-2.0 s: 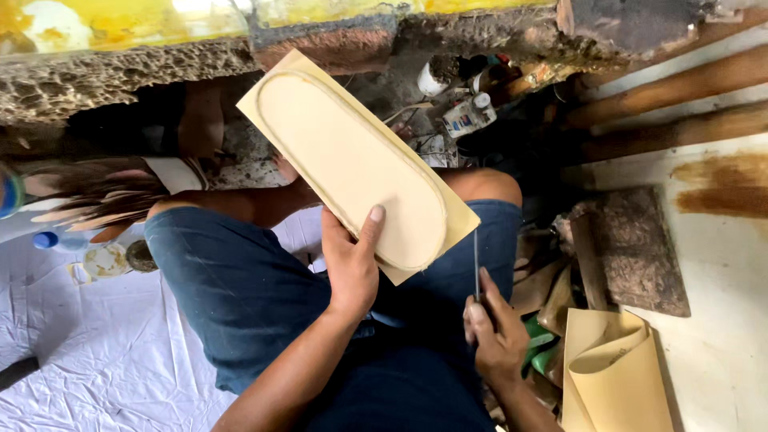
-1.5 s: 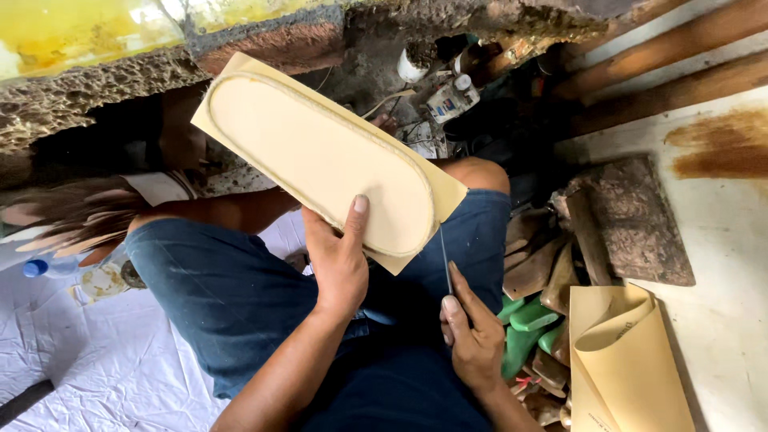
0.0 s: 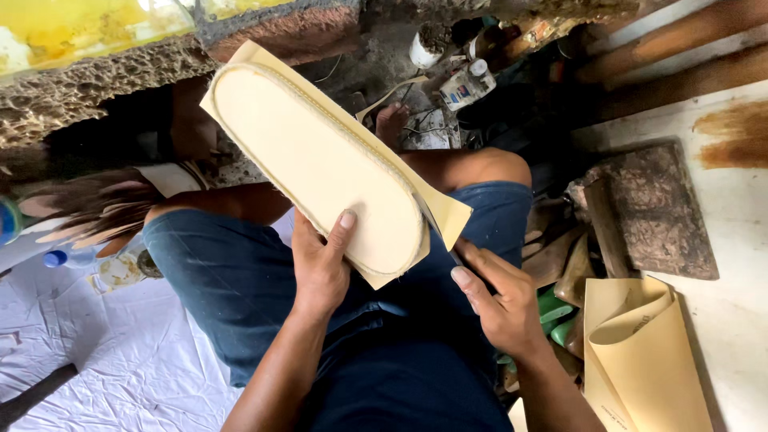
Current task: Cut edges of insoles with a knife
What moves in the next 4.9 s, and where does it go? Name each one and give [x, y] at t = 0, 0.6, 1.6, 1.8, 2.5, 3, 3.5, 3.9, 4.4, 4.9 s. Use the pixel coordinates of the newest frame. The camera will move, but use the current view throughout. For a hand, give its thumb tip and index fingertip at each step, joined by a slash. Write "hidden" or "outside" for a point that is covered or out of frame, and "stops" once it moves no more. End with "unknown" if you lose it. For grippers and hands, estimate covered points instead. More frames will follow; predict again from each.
beige insole on backing sheet: [320, 167] [309, 174] [305, 181] [297, 177] [321, 182] [317, 184] [301, 183] [287, 190] [269, 187] [246, 223]
black-handled knife: [451, 250] [409, 221] [339, 161] [320, 137] [379, 163] [362, 135] [349, 116] [338, 98] [317, 78] [319, 126]
left hand: [347, 214]/[330, 183] [328, 217]/[313, 191] [317, 226]/[306, 198] [316, 225]/[306, 196] [287, 150]/[292, 146] [292, 153]/[291, 152] [281, 154]/[281, 154] [272, 160]/[275, 151] [261, 162]/[266, 143] [201, 210]/[241, 191]
right hand: [459, 273]/[451, 241] [430, 249]/[429, 263] [355, 174]/[337, 150] [341, 148]/[324, 124] [391, 180]/[379, 152] [375, 153]/[360, 122] [363, 133]/[347, 104] [361, 118]/[343, 92] [354, 86]/[328, 65] [336, 139]/[319, 122]

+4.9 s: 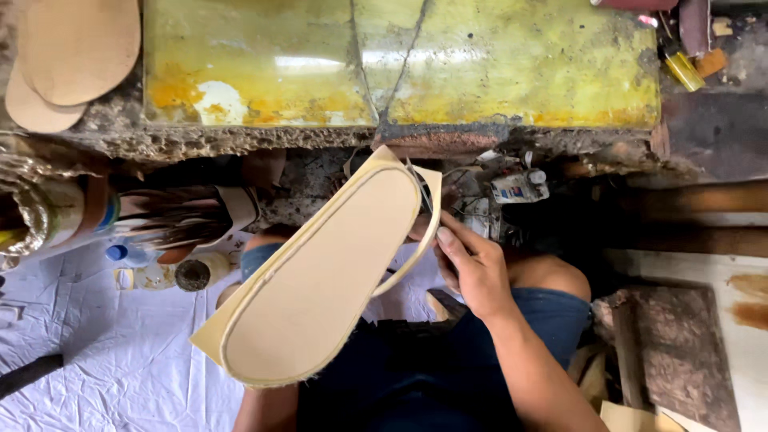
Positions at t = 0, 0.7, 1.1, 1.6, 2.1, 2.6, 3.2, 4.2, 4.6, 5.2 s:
beige insole on backing sheet: [322, 274] [303, 231] [336, 204] [343, 199] [341, 198] [340, 199] [331, 164] [354, 138] [355, 141] [383, 157]
black-handled knife: [433, 217] [427, 227] [472, 259] [468, 255] [469, 247] [489, 224] [506, 252] [466, 249] [447, 215] [551, 315]
left hand: [289, 252]/[325, 242] [318, 242]/[319, 217] [364, 222]/[354, 197] [372, 210]/[368, 199] [371, 208]/[366, 199] [372, 208]/[367, 197] [376, 216]/[368, 196] [396, 173]/[349, 156] [403, 169]/[357, 156] [375, 185]/[355, 171]
right hand: [446, 233]/[433, 213] [432, 247]/[428, 217] [478, 284]/[475, 251] [474, 279]/[471, 253] [474, 267]/[469, 240] [487, 234]/[478, 209] [512, 279]/[493, 254] [475, 267]/[466, 242] [455, 230]/[441, 208] [565, 338]/[553, 313]

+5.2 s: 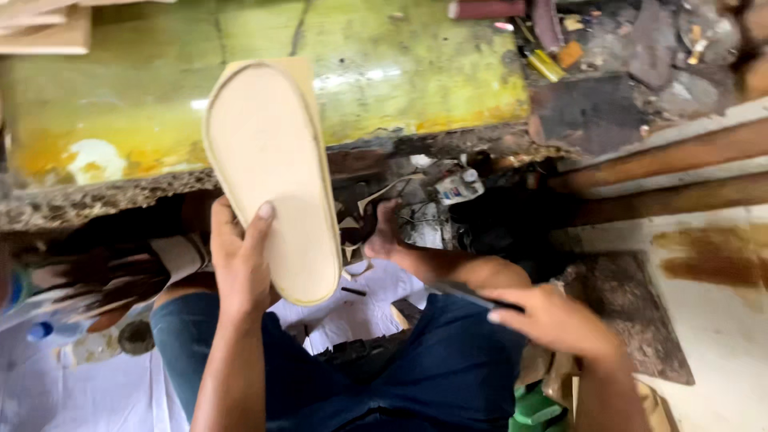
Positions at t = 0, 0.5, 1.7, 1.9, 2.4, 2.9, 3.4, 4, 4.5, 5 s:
beige insole on backing sheet: [272, 180] [280, 173] [282, 179] [281, 177] [281, 171] [280, 171] [279, 172] [282, 171] [295, 210] [324, 274]
black-handled knife: [478, 299] [618, 49] [685, 144] [615, 174] [648, 123] [408, 305] [380, 282] [367, 247] [370, 247] [393, 319]
left hand: [265, 208]/[251, 198] [269, 196]/[261, 187] [276, 198]/[268, 191] [273, 196]/[266, 189] [271, 193]/[262, 179] [282, 190]/[263, 184] [282, 192]/[258, 175] [289, 184]/[264, 186] [305, 220]/[282, 212] [322, 288]/[308, 272]
right hand: [492, 317]/[481, 296] [623, 21]/[624, 26] [686, 167]/[678, 169] [624, 176]/[608, 167] [664, 133]/[629, 139] [413, 329]/[413, 292] [391, 308]/[383, 275] [376, 263]/[367, 235] [380, 265]/[366, 228] [405, 344]/[398, 311]

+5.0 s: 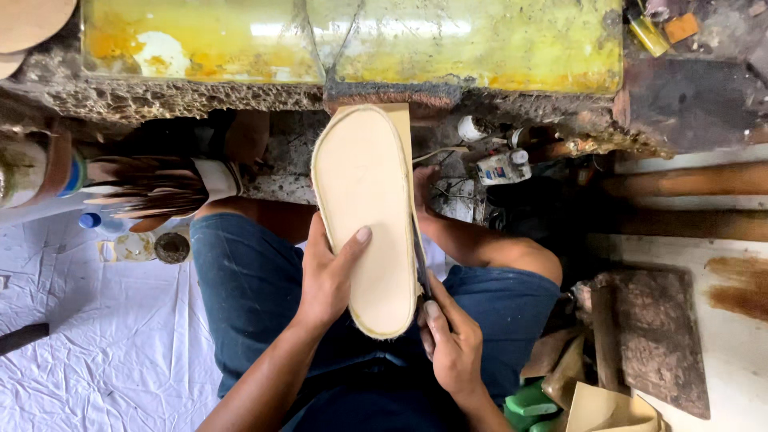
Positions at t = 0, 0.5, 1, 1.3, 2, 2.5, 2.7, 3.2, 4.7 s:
beige insole on backing sheet: [366, 218] [367, 218] [368, 217] [370, 224] [352, 222] [327, 218] [323, 215] [340, 190] [327, 172]
black-handled knife: [424, 280] [423, 261] [425, 231] [430, 237] [429, 200] [429, 177] [423, 163] [452, 195] [433, 146]
left hand: [363, 231]/[349, 214] [365, 234]/[351, 216] [365, 234]/[350, 212] [367, 236]/[354, 217] [356, 231]/[341, 217] [323, 227]/[316, 210] [314, 225]/[311, 200] [317, 167]/[330, 151] [317, 167]/[314, 139]
right hand: [431, 306]/[430, 273] [428, 278]/[429, 247] [431, 245]/[428, 217] [436, 260]/[433, 228] [434, 221]/[429, 203] [447, 207]/[429, 195] [445, 185]/[423, 163] [457, 213]/[448, 189] [462, 156]/[441, 132]

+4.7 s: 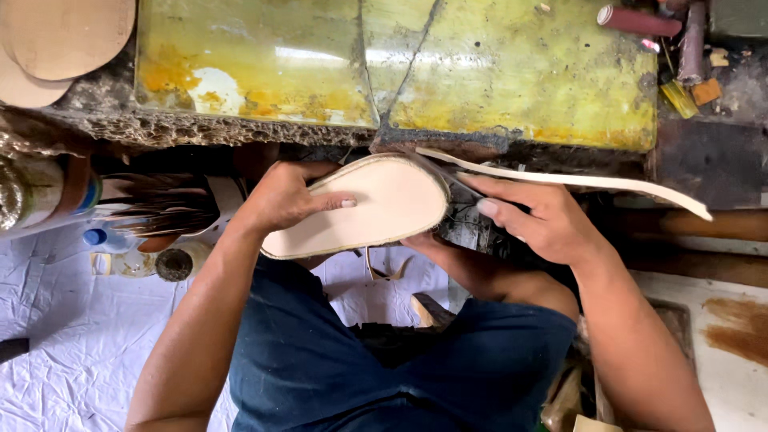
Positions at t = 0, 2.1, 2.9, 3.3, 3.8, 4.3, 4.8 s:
beige insole on backing sheet: hidden outside [328, 202] [343, 206] [358, 168] [366, 140] [364, 141]
black-handled knife: [475, 194] [491, 271] outside [694, 247] [676, 235] [450, 325] [444, 318]
left hand: [349, 202]/[345, 172] outside [318, 253]/[317, 235] [335, 248]/[336, 228] [355, 211]/[349, 184] [382, 184]/[354, 167] [383, 186]/[352, 163]
right hand: [505, 207]/[484, 181] [495, 286]/[487, 264] outside [690, 261]/[699, 228] [679, 261]/[677, 243] [451, 356]/[454, 319] [442, 340]/[444, 305]

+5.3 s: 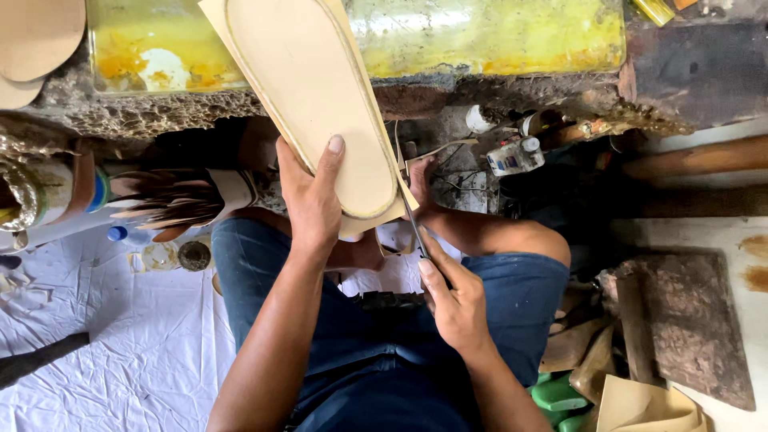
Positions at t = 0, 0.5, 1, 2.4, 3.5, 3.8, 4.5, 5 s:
beige insole on backing sheet: [312, 101] [312, 98] [312, 101] [369, 215] [347, 219] [327, 219] [334, 254] [345, 219]
black-handled knife: [422, 246] [416, 221] [402, 193] [429, 240] [416, 186] [396, 166] [470, 212] [465, 207]
left hand: [334, 133]/[311, 131] [334, 135]/[310, 134] [333, 136]/[308, 132] [357, 188]/[345, 173] [340, 185]/[328, 186] [327, 192]/[317, 187] [347, 251]/[354, 226] [364, 291]/[364, 245]
right hand: [428, 261]/[422, 233] [422, 240]/[417, 213] [409, 197]/[397, 213] [438, 264]/[433, 240] [428, 187]/[423, 208] [411, 170]/[404, 177] [473, 237]/[455, 231] [431, 222]/[449, 217]

